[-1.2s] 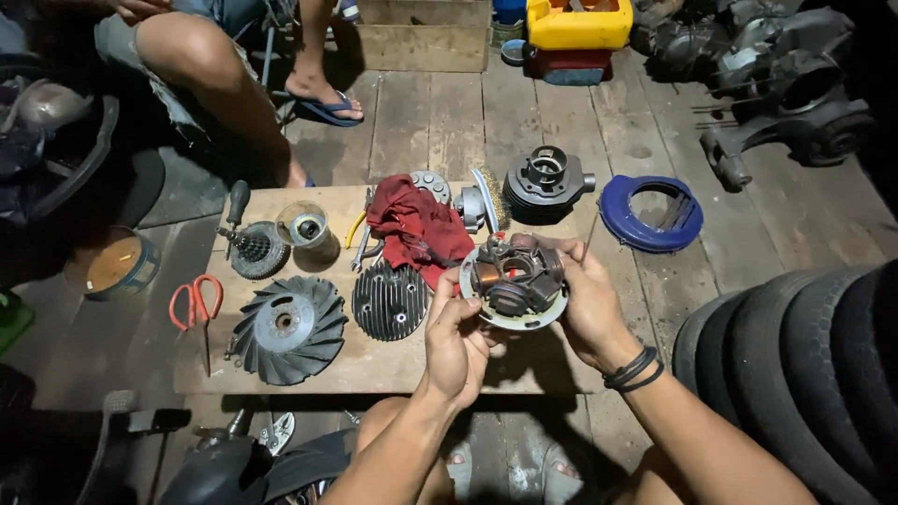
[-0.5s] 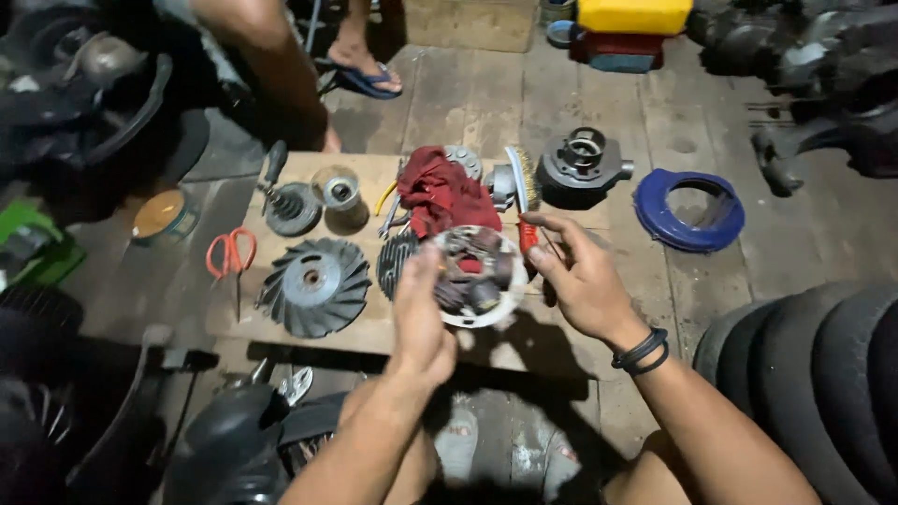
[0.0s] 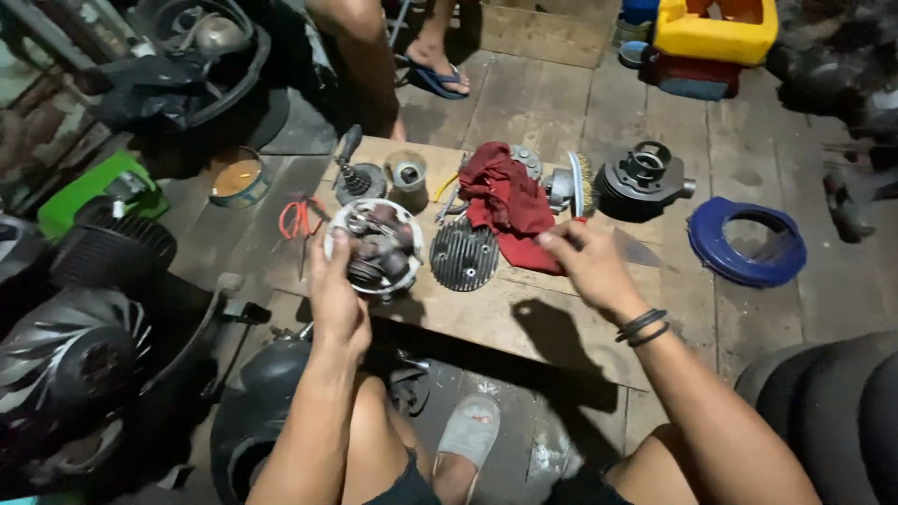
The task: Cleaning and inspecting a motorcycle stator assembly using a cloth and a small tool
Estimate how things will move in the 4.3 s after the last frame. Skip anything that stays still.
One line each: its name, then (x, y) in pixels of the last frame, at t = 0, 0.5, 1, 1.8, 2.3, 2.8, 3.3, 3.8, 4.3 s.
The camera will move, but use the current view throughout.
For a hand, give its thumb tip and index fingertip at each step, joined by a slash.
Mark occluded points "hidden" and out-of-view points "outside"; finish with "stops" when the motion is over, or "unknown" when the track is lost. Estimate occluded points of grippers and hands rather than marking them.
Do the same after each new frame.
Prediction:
round stator assembly with coils: (375, 247) (472, 244) (552, 193) (461, 191) stops
red cloth: (505, 201) (505, 201) (505, 201) (505, 201) (505, 201) (494, 181) (525, 117) (521, 242) (590, 238)
left hand: (339, 231)/(339, 224) (443, 222)/(438, 210) (424, 213)/(423, 215) (464, 235)/(455, 219) (456, 232)/(446, 220) (459, 230)/(449, 220) (463, 228)/(454, 219) (501, 229)/(489, 198) (558, 297)/(558, 222)
right hand: (538, 240)/(538, 237) (518, 231)/(511, 229) (589, 203)/(581, 208) (482, 191)/(486, 190) (492, 200)/(500, 192) (508, 184)/(511, 182) (561, 137)/(560, 119) (535, 222)/(533, 199) (592, 212)/(591, 223)

